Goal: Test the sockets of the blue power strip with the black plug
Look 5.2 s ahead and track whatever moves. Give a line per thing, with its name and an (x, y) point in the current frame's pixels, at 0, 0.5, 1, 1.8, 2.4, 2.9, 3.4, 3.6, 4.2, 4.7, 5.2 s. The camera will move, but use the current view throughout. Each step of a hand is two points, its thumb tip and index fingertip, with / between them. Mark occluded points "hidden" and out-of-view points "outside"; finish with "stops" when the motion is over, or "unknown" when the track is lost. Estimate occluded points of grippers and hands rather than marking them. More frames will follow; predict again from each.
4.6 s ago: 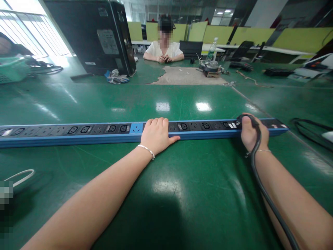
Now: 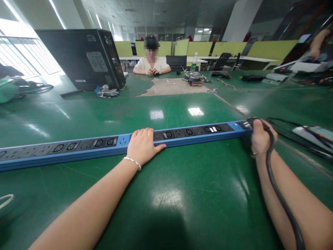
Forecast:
black plug with cable: (251, 123) (241, 123) (238, 126) (256, 120) (206, 126) (201, 127) stops
right hand: (256, 122)/(253, 120) (243, 122)/(241, 119) (239, 125)/(237, 121) (260, 120)/(252, 121) (208, 124)/(206, 123) (202, 125)/(201, 123) (201, 127)/(200, 126) (200, 129)/(201, 125) stops

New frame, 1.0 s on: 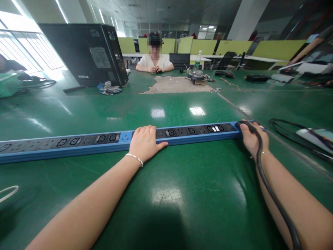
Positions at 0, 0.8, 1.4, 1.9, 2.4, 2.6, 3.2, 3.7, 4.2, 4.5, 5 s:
black plug with cable: (241, 126) (259, 120) (208, 125) (204, 125) stops
right hand: (242, 125)/(240, 121) (264, 120)/(255, 121) (211, 123)/(209, 122) (204, 124)/(203, 122) (203, 125)/(203, 125) (203, 128)/(203, 124) (202, 129)/(203, 124) (202, 129)/(201, 123) stops

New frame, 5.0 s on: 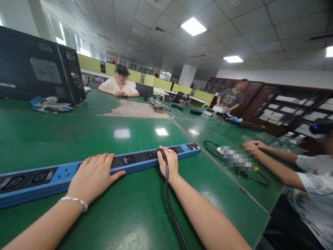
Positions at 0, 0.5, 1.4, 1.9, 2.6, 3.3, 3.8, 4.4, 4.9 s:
black plug with cable: (160, 152) (161, 152) (164, 150) (143, 153) (119, 157) (119, 157) (119, 161) stops
left hand: (124, 171)/(114, 156) (123, 171)/(113, 156) (124, 171)/(114, 157) (124, 171)/(115, 158) (115, 166)/(112, 157) (111, 165)/(118, 149) (115, 165)/(121, 153) (116, 165)/(123, 155) (119, 164)/(123, 157)
right hand: (159, 153)/(158, 148) (160, 152)/(157, 149) (168, 148)/(163, 146) (146, 150)/(142, 149) (118, 155)/(118, 152) (113, 157)/(117, 153) (118, 167)/(117, 154) (121, 172)/(121, 156) (120, 171)/(123, 155)

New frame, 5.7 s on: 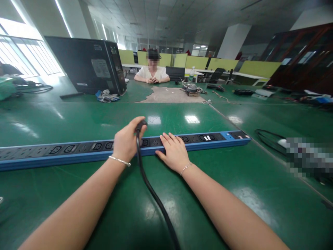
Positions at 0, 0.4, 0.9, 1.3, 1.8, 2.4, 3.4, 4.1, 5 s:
black plug with cable: (141, 126) (115, 133) (118, 138) (119, 139) (121, 141) (122, 144) (121, 144) (81, 139) (80, 143)
left hand: (144, 126)/(143, 118) (120, 137)/(122, 133) (124, 141)/(125, 137) (124, 142)/(124, 137) (125, 144)/(125, 137) (126, 148)/(124, 137) (125, 147)/(126, 139) (84, 141)/(86, 132) (84, 146)/(88, 137)

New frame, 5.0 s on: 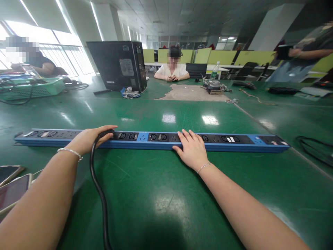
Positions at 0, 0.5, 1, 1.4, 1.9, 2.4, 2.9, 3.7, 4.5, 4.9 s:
black plug with cable: (109, 132) (110, 136) (110, 134) (111, 134) (110, 134) (111, 127) (139, 129) (141, 132) (143, 134) (144, 130)
left hand: (112, 134)/(115, 127) (113, 137)/(116, 129) (114, 137)/(116, 128) (115, 136)/(116, 128) (114, 136)/(116, 129) (114, 130)/(113, 121) (142, 131)/(143, 123) (144, 134)/(145, 127) (146, 137)/(148, 129) (147, 133)/(150, 125)

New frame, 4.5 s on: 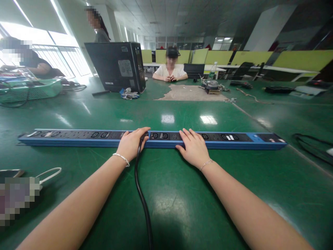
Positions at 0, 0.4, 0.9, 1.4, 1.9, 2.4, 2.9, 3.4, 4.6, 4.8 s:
black plug with cable: (145, 135) (146, 131) (145, 130) (145, 130) (145, 125) (171, 126) (172, 125) (174, 128) (176, 133) (175, 135)
left hand: (148, 137)/(150, 129) (149, 133)/(151, 125) (148, 132)/(151, 125) (148, 132)/(149, 126) (148, 128)/(148, 122) (174, 128)/(174, 125) (176, 127)/(174, 124) (177, 129)/(176, 125) (178, 134)/(178, 127) (173, 135)/(176, 128)
right hand: (177, 145)/(180, 132) (177, 142)/(181, 129) (178, 142)/(180, 129) (180, 142)/(180, 130) (180, 141)/(181, 130) (180, 142)/(180, 130) (180, 142)/(180, 130) (180, 142)/(180, 130) (181, 140)/(181, 127) (177, 142)/(174, 127)

